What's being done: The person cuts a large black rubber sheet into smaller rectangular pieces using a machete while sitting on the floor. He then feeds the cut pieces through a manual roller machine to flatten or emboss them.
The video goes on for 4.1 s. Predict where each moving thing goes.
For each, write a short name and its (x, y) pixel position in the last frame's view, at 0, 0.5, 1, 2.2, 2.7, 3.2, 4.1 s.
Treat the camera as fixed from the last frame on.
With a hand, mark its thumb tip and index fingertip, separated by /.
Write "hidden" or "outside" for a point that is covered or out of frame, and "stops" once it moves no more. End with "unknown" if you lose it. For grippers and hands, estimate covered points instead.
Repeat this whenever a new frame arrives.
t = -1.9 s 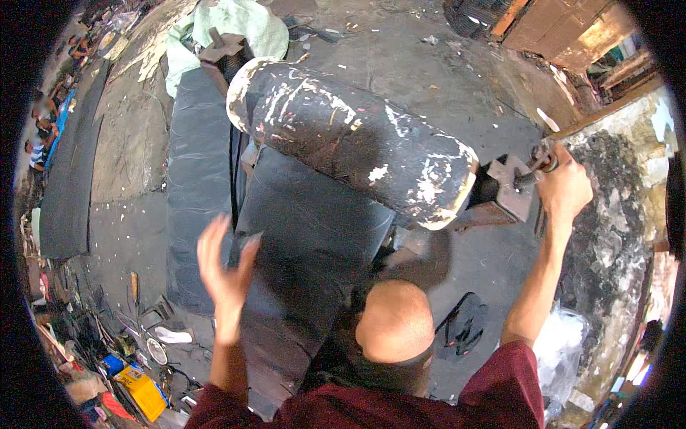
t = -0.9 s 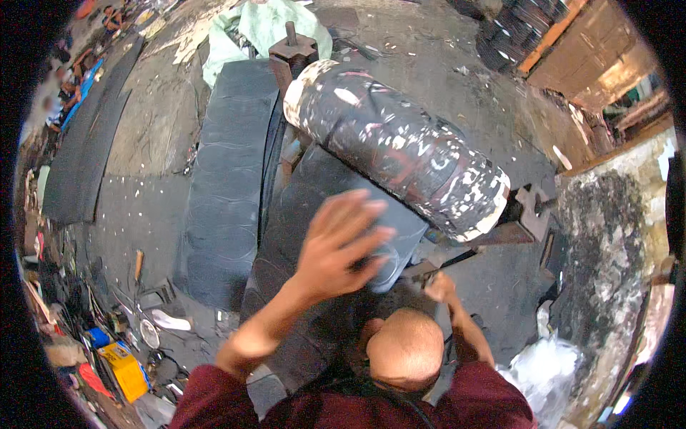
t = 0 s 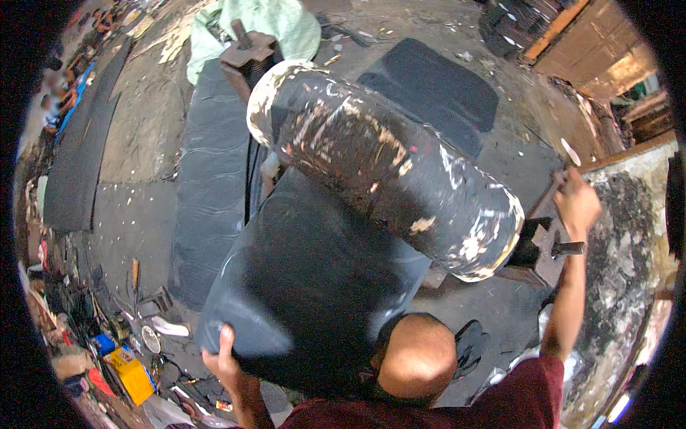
metal crank handle: (562, 180) (415, 340) (571, 285) (579, 215) (576, 213) (567, 189) (523, 181)
paint-chipped roller drum: (384, 169) (385, 131) (389, 162) (395, 137) (395, 137) (383, 156) (381, 156)
black rubber sheet: (316, 273) (350, 231) (436, 102) stops
black rubber sheet: (210, 182) (210, 182) (210, 182) (223, 279) (263, 294) (307, 285) (337, 292)
left hand: (228, 327)/(217, 317) (291, 212)/(288, 202) (253, 272)/(223, 247) (194, 272)/(181, 272) (165, 333)/(165, 334) (212, 321)/(210, 333) (505, 183)/(468, 164)
right hand: (559, 191)/(566, 181) (414, 331)/(419, 326) (578, 260)/(582, 261) (573, 190)/(579, 169) (571, 187)/(578, 169) (557, 176)/(563, 172) (507, 180)/(515, 182)

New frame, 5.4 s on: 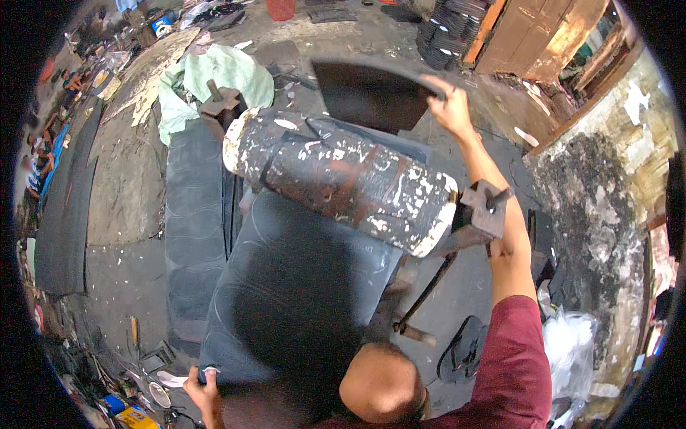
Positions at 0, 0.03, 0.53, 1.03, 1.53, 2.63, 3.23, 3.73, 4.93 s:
metal crank handle: (412, 334) (412, 334) (412, 334) (405, 343) (515, 161) (518, 163) (416, 321) (420, 308) (407, 315)
paint-chipped roller drum: (341, 180) (341, 180) (341, 180) (338, 165) (343, 177) (343, 172) (371, 154) (393, 145) (353, 151)
black rubber sheet: (295, 290) (292, 288) (283, 295) (291, 301) (307, 282) (323, 253) (396, 100) stops
black rubber sheet: (195, 225) (195, 225) (195, 225) (195, 225) (195, 225) (195, 225) (195, 225) (198, 287) (285, 285)
left hand: (214, 371)/(205, 366) (210, 373)/(200, 369) (202, 376)/(185, 371) (201, 352)/(196, 362) (207, 312)/(196, 305) (247, 236)/(240, 238) (243, 281)/(211, 254) (238, 339)/(218, 327) (199, 296)/(193, 314)
right hand: (424, 99)/(419, 79) (423, 86)/(420, 67) (413, 123)/(402, 109) (399, 349)/(411, 337) (515, 150)/(522, 151) (515, 167)/(520, 159) (412, 326)/(413, 317) (417, 327)/(422, 319) (406, 324)/(407, 309)

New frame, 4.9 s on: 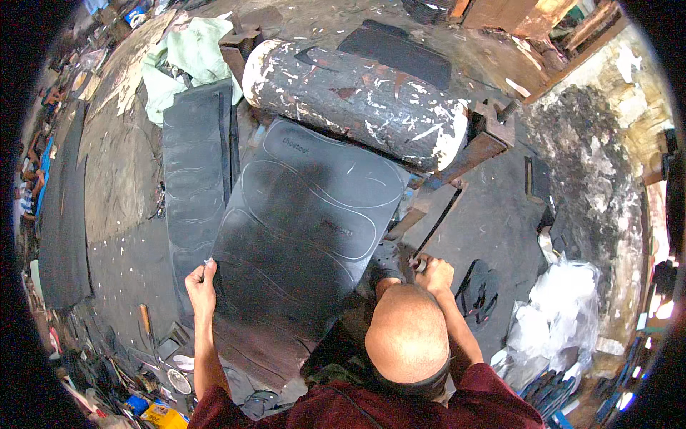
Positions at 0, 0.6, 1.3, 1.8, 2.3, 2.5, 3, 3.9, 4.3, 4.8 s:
metal crank handle: (420, 264) (520, 258) (510, 94) (510, 94) (510, 94) (510, 94) (499, 99) (454, 237) (430, 285) (531, 120)
paint-chipped roller drum: (356, 103) (363, 109) (359, 114) (359, 114) (359, 114) (359, 114) (358, 123) (359, 116) (361, 115) (353, 99)
black rubber sheet: (394, 51) (394, 51) (400, 47) (403, 14) (363, 46) (378, 34) stops
black rubber sheet: (300, 236) (323, 221) (333, 223) (333, 223) (333, 223) (333, 223) (308, 244) (325, 197) (377, 50) (377, 50)
left hand: (211, 262)/(206, 282) (221, 243)/(218, 265) (388, 78)/(380, 61) (386, 75)/(379, 62) (385, 73)/(379, 64) (370, 76)/(367, 62) (232, 318)/(234, 320) (246, 173)/(243, 178) (226, 211)/(201, 200) (238, 265)/(222, 240)
right hand: (420, 274)/(420, 259) (508, 258)/(510, 247) (454, 17)/(452, 30) outside (434, 15)/(428, 8) (506, 60)/(494, 46) (499, 101)/(503, 105) (482, 148)/(485, 145) (428, 293)/(437, 287) (531, 122)/(534, 107)

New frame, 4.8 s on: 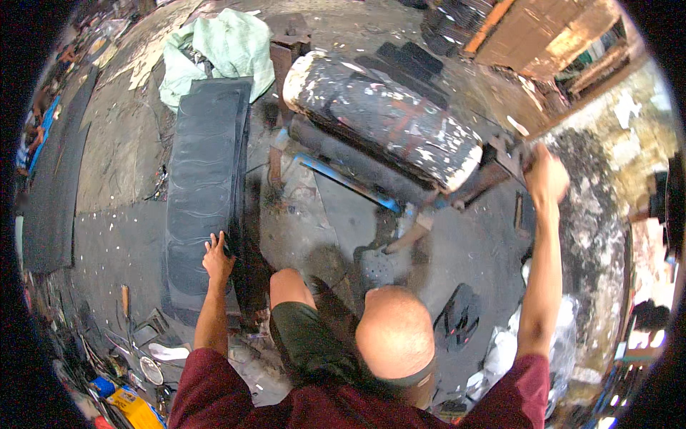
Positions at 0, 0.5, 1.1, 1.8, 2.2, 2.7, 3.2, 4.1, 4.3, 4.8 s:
metal crank handle: (530, 159) (510, 135) hidden hidden hidden (420, 256) (417, 246) (415, 250) (408, 275) (452, 313)
paint-chipped roller drum: (384, 120) (380, 130) (361, 160) (382, 130) (382, 130) (382, 130) (382, 130) (379, 127) (379, 124) (400, 116)
black rubber sheet: (399, 77) (399, 77) (413, 74) (423, 56) (414, 74) stops
black rubber sheet: (206, 193) (206, 193) (206, 193) (206, 193) (206, 193) (223, 233) (283, 257) (312, 239) (307, 237) (326, 226)
left hand: (231, 260)/(220, 233) (274, 245)/(262, 227) (415, 30)/(386, 21) outside (192, 206)/(179, 186) (215, 248)/(192, 252) (196, 284)/(196, 291) (231, 258)/(234, 273) (232, 248)/(229, 259) (242, 289)/(236, 283)
right hand: (529, 161)/(534, 148) (511, 139)/(510, 128) (448, 190)/(451, 190) (477, 69)/(465, 70) (406, 112)/(412, 117) (430, 251)/(426, 241) (413, 256)/(419, 242) (414, 260)/(416, 251) (411, 284)/(414, 276) (449, 322)/(451, 312)

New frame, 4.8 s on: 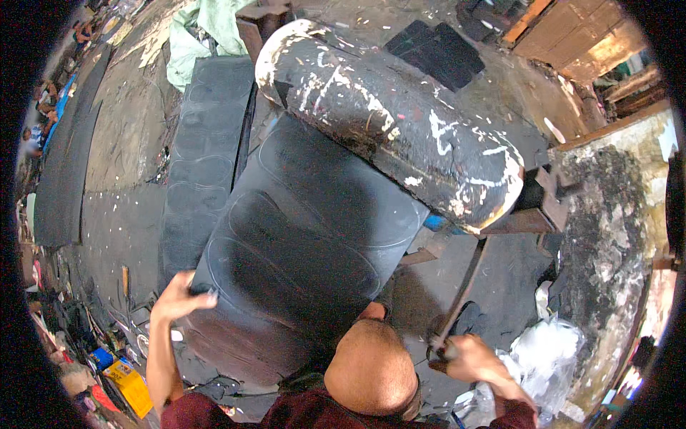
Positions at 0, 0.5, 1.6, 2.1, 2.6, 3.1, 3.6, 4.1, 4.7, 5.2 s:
metal crank handle: (443, 350) hidden hidden (421, 324) (554, 145) (532, 142) (532, 142) hidden hidden hidden
black rubber sheet: (311, 236) (301, 257) (348, 203) (396, 128) (453, 42) (459, 26) (483, 23) (437, 56) (422, 54) (422, 54)
black rubber sheet: (204, 156) (204, 156) (204, 156) (204, 156) (204, 156) (204, 156) (204, 156) (204, 156) (204, 156) (193, 218)
left hand: (213, 302)/(210, 292) (188, 331)/(181, 323) (294, 187)/(273, 187) (442, 93)/(417, 66) (453, 182)/(460, 135) (417, 51)/outside (455, 134)/(440, 99) (426, 127)/(438, 91) (229, 239)/(204, 209) (212, 277)/(195, 267)
right hand: (437, 362)/(442, 349) (457, 223)/(465, 220) (462, 199)/(465, 192) (417, 334)/(425, 323) (556, 163)/(558, 149) (545, 71)/(526, 54) (542, 25)/(543, 31) (460, 79)/(456, 83) (516, 175)/(520, 163) (533, 164)/(540, 159)

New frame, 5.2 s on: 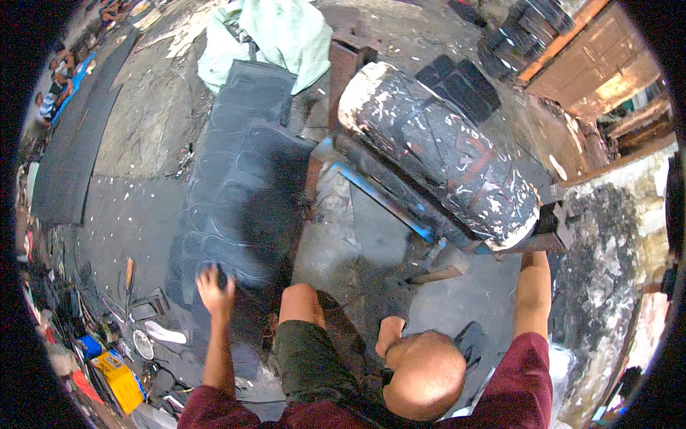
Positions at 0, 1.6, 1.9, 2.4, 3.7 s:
metal crank handle: hidden (429, 291) (482, 343) (560, 180) (557, 181)
paint-chipped roller drum: (439, 157) (389, 163) (431, 153) (429, 157) (428, 161)
black rubber sheet: (249, 220) (348, 267) (357, 266) (336, 255) (425, 263)
left hand: (231, 281)/(214, 270) (242, 277)/(240, 290) (278, 274)/(275, 258) (219, 338)/(213, 349) (486, 169)/(491, 139)
right hand: (541, 197)/(546, 192) (420, 297)/(428, 296) (465, 353)/(473, 343) (549, 184)/(554, 178) (546, 186)/(551, 177)

